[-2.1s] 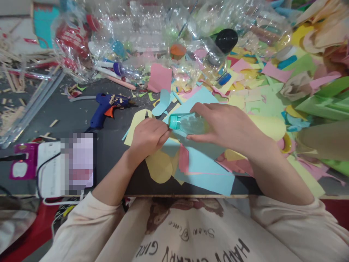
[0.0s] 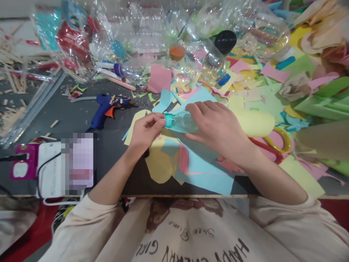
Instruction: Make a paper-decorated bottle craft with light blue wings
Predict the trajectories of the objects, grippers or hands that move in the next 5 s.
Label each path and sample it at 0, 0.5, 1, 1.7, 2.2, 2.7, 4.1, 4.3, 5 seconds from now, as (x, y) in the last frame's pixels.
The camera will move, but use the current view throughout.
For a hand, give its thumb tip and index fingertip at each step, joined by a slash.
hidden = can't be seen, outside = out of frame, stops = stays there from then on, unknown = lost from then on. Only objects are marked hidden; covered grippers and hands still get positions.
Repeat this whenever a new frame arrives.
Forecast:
clear bottle with teal cap and yellow paper wrap: (219, 122) (218, 122) (218, 123) (212, 128) (211, 129) (216, 128) (217, 131) stops
left hand: (169, 120)/(161, 129) (171, 120)/(161, 129) (169, 118)/(161, 132) (165, 125)/(156, 124) (166, 123)/(158, 122) (171, 123)/(160, 128) (168, 119)/(161, 130) (170, 121)/(161, 128) (171, 123)/(161, 131)
right hand: (180, 131)/(187, 116) (181, 131)/(187, 117) (185, 129)/(185, 116) (180, 133)/(179, 122) (179, 134)/(180, 121) (184, 132)/(185, 119) (183, 133)/(186, 123) (184, 133)/(186, 123) (188, 132)/(187, 126)

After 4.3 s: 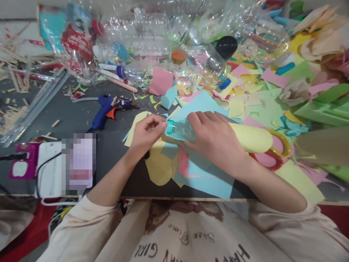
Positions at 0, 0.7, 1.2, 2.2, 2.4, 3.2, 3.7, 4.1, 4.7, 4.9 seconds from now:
left hand: (171, 123)/(162, 130) (172, 126)/(162, 133) (173, 127)/(163, 129) (171, 125)/(165, 130) (171, 123)/(164, 131) (169, 122)/(169, 122) (171, 130)/(170, 130) (171, 129)/(167, 131) (171, 130)/(166, 128) (172, 130)/(170, 131)
right hand: (184, 135)/(187, 126) (188, 135)/(188, 128) (189, 135)/(187, 130) (187, 135)/(185, 130) (189, 135)/(185, 130) (187, 134)/(187, 127) (183, 135)/(191, 123) (182, 135)/(190, 124) (183, 135)/(194, 123) (183, 135)/(194, 123)

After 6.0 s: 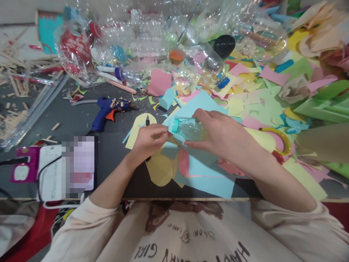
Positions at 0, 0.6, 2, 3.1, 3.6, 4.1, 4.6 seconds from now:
clear bottle with teal cap and yellow paper wrap: (224, 135) (231, 137) (250, 93) stops
black pen: (147, 137) (147, 137) (147, 137) (147, 137) (145, 134) (213, 120) (206, 135)
small light blue paper piece: (174, 139) (173, 138) (176, 131) (178, 133) (178, 140) (180, 133) (179, 134)
left hand: (169, 132)/(171, 138) (171, 135)/(171, 121) (173, 133)/(176, 122) (180, 152)/(188, 152) (181, 152)/(190, 153) (178, 138)/(180, 125) (180, 144)/(177, 121)
right hand: (182, 138)/(192, 125) (189, 145)/(195, 131) (194, 111)/(195, 112) (173, 123)/(171, 129) (150, 128)/(146, 131) (196, 109)/(192, 110) (191, 133)/(185, 126)

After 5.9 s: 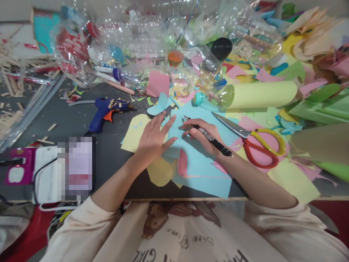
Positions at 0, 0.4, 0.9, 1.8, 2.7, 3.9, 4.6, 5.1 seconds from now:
black pen: (208, 136) (215, 132) (213, 132) (203, 135) (204, 128) (205, 132) (214, 129) (217, 128)
right hand: (191, 128)/(183, 125) (196, 124)/(188, 121) (184, 126)/(183, 129) (180, 131)/(186, 136) (181, 133)/(188, 138) (181, 129)/(187, 135) (188, 125)/(197, 132) (192, 125)/(200, 132)

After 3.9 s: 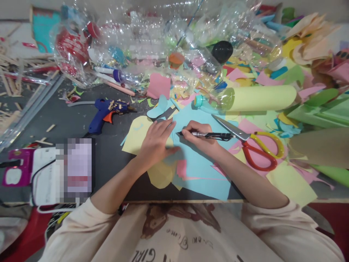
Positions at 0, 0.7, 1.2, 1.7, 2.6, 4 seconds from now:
black pen: (205, 135) (213, 132) (217, 131) (217, 131) (219, 130) (216, 133)
right hand: (181, 132)/(187, 137) (188, 128)/(196, 135) (192, 127)/(200, 135) (193, 128)/(201, 134) (194, 128)/(199, 136) (190, 133)/(198, 140)

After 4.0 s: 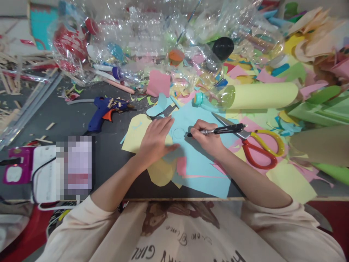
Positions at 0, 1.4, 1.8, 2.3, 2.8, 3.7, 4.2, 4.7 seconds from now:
black pen: (216, 131) (216, 129) (211, 133) (218, 127) (208, 141) (205, 142) stops
right hand: (190, 131)/(198, 138) (192, 129)/(200, 135) (188, 133)/(197, 139) (193, 118)/(195, 126) (184, 138)/(184, 138) (182, 140)/(182, 143) stops

